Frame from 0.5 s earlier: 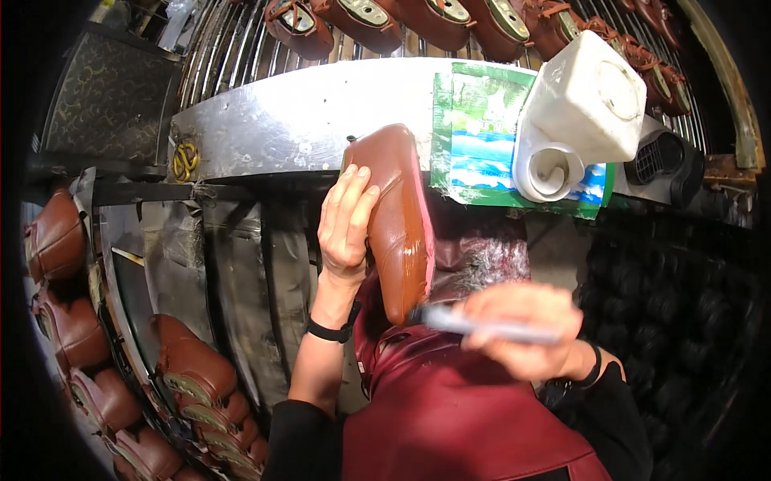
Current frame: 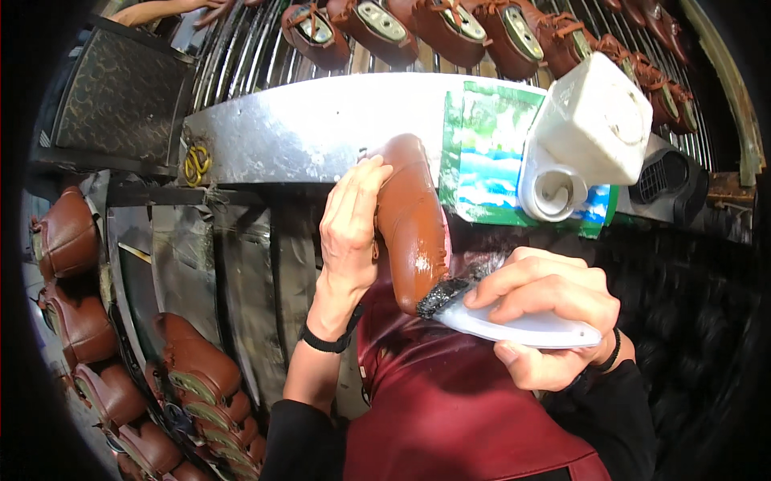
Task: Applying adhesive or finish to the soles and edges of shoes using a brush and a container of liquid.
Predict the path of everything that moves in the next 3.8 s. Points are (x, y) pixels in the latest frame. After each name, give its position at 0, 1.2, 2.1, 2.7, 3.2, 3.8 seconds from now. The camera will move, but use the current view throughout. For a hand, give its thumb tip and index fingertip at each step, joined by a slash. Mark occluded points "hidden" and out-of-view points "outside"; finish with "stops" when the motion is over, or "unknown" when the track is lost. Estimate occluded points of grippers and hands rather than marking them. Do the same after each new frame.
white-handled brush with black bristles: (506, 322) (561, 198) (495, 337) (541, 180) (510, 195) (516, 221)
brown leather lace-up shoe: (410, 222) (416, 255) (400, 220) (414, 209) (272, 61) (299, 48)
left hand: (378, 204)/(385, 166) (388, 286)/(388, 229) (365, 216)/(380, 195) (379, 200)/(413, 185) (249, 42)/(242, 42) (254, 344)/(254, 342)
right hand: (499, 337)/(498, 309) (593, 184)/(575, 187) (483, 341)/(492, 324) (534, 186)/(524, 163) (543, 188)/(528, 196) (548, 212)/(530, 217)

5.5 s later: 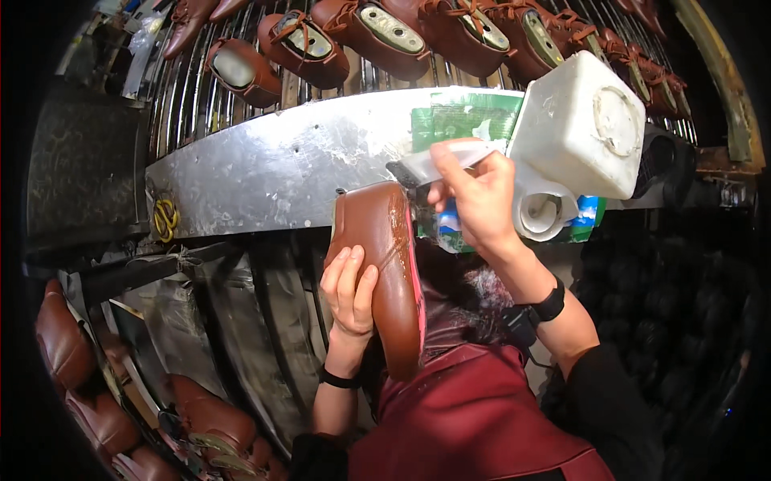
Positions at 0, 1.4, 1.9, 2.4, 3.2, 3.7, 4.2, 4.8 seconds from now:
white-handled brush with black bristles: (443, 161) (530, 295) (570, 231) (543, 233) (500, 391) (542, 322) (555, 292) (576, 275)
brown leather lace-up shoe: (383, 271) (382, 209) (363, 224) (415, 300) (385, 281) (395, 274) (412, 291) (382, 280)
left hand: (373, 272)/(371, 266) (374, 221)/(354, 147) (340, 277)/(315, 216) (378, 335)/(380, 284) (339, 269)/(359, 249) (346, 269)/(383, 237) (357, 307)/(380, 259) (330, 289)/(343, 255)
right hand: (438, 148)/(434, 154) (527, 320)/(527, 296) (570, 225)/(569, 219) (573, 212)/(556, 218) (485, 398)/(494, 383) (535, 329)/(523, 310) (587, 276)/(565, 273) (578, 281)/(568, 270)

